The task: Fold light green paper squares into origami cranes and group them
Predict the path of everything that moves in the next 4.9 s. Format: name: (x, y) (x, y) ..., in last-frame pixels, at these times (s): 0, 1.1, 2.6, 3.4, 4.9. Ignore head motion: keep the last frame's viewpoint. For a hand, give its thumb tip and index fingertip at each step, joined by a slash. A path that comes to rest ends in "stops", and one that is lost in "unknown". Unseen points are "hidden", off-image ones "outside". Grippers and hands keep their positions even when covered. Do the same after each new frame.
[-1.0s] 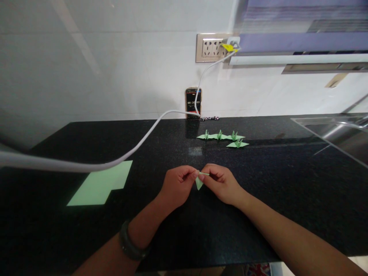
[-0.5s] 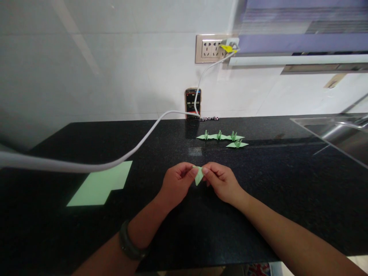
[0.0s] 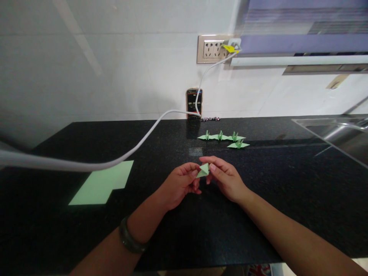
light green folded origami paper: (204, 170) (201, 174) (203, 177) (203, 178) (200, 171)
right hand: (211, 166)/(202, 162) (203, 172)/(203, 171) (203, 173)/(205, 171) (208, 174)/(204, 172) (206, 168)/(204, 170)

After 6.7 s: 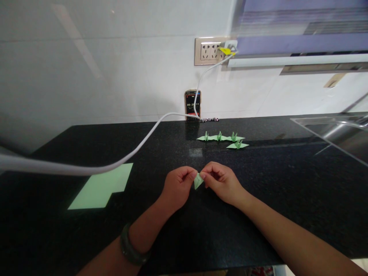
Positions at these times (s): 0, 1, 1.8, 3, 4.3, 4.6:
light green folded origami paper: (198, 181) (200, 181) (201, 175) (194, 173) (200, 168) (199, 169)
left hand: (197, 172)/(199, 179) (198, 173)/(199, 179) (201, 179)/(201, 181) (192, 165)/(197, 172) (199, 176)/(198, 161) (198, 171)/(200, 164)
right hand: (202, 176)/(202, 178) (201, 176)/(205, 183) (206, 170)/(203, 161) (201, 176)/(197, 172) (205, 168)/(205, 172) (202, 175)/(202, 178)

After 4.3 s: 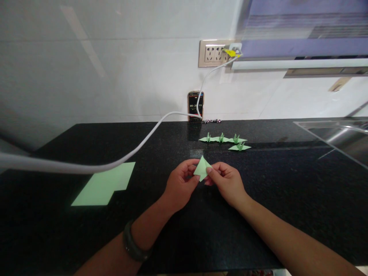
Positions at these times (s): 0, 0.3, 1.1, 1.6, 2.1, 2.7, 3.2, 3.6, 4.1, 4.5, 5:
light green folded origami paper: (202, 169) (201, 170) (199, 170) (200, 171) (201, 170) (202, 170) (200, 178) (200, 177) (196, 174) (197, 175) (193, 170)
left hand: (201, 177)/(200, 162) (200, 172)/(202, 165) (196, 168)/(202, 168) (196, 168)/(202, 169) (200, 172)/(204, 165) (203, 176)/(205, 164) (199, 173)/(206, 171) (200, 174)/(205, 173) (195, 166)/(202, 168) (195, 166)/(203, 168) (191, 162)/(198, 161)
right hand: (207, 169)/(207, 173) (204, 176)/(204, 179) (208, 170)/(207, 172) (209, 169)/(206, 173) (211, 170)/(207, 169) (207, 173)/(208, 170) (207, 179)/(198, 179) (206, 181)/(198, 180) (205, 184)/(195, 180) (203, 186)/(194, 181) (203, 189)/(205, 192)

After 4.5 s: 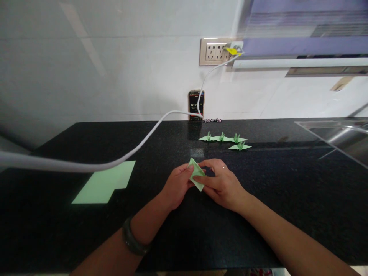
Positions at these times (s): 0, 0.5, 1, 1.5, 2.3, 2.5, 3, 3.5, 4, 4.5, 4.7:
light green folded origami paper: (197, 174) (193, 169) (197, 174) (202, 183) (205, 174) (207, 174) (207, 177) (208, 177) (207, 178) stops
left hand: (195, 165)/(203, 167) (191, 162)/(198, 160) (195, 165)/(201, 163) (203, 175)/(209, 179) (198, 168)/(205, 170) (200, 168)/(206, 171) (200, 170)/(208, 172) (205, 174)/(209, 173) (204, 173)/(205, 176) stops
right hand: (203, 185)/(194, 180) (203, 189)/(205, 191) (197, 181)/(204, 190) (205, 175)/(204, 172) (209, 169)/(208, 172) (210, 168)/(210, 170) (205, 173)/(207, 170) (206, 175)/(208, 173) (209, 169)/(207, 173) (213, 166)/(209, 167) (214, 166)/(208, 165)

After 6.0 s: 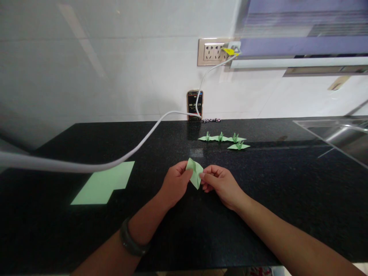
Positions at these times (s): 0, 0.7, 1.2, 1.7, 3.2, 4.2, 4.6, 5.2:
light green folded origami paper: (195, 173) (195, 178) (197, 181) (197, 181) (198, 185) stops
left hand: (194, 168)/(199, 165) (197, 171)/(201, 171) (198, 172)/(201, 177) (198, 172)/(199, 182) (202, 181)/(202, 184) (201, 180)/(202, 185) stops
right hand: (202, 174)/(203, 178) (203, 172)/(201, 172) (203, 171)/(201, 172) (202, 171)/(202, 174) (201, 174)/(199, 175) (202, 174)/(200, 176) (202, 173)/(200, 176) (207, 167)/(205, 180)

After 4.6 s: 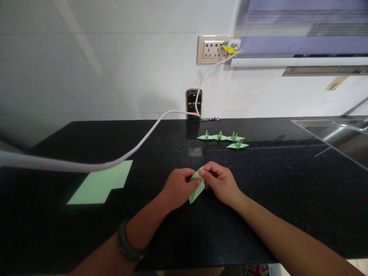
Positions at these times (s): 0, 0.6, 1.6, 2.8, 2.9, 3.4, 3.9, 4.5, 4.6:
light green folded origami paper: (197, 185) (198, 186) (195, 179) (202, 165) (202, 165) (200, 168) (201, 168) (200, 168) (198, 167)
left hand: (200, 180)/(202, 185) (201, 181)/(202, 186) (199, 174)/(195, 165) (198, 170)/(200, 177) (196, 168)/(200, 176) (201, 174)/(199, 181) (200, 175)/(197, 183) (198, 175)/(195, 182) (195, 169)/(194, 175)
right hand: (200, 172)/(199, 175) (206, 166)/(204, 179) (198, 174)/(199, 173) (205, 166)/(205, 170) (206, 165)/(206, 170) (201, 169)/(203, 177) (203, 168)/(204, 175) (212, 161)/(209, 169) (211, 162)/(210, 169)

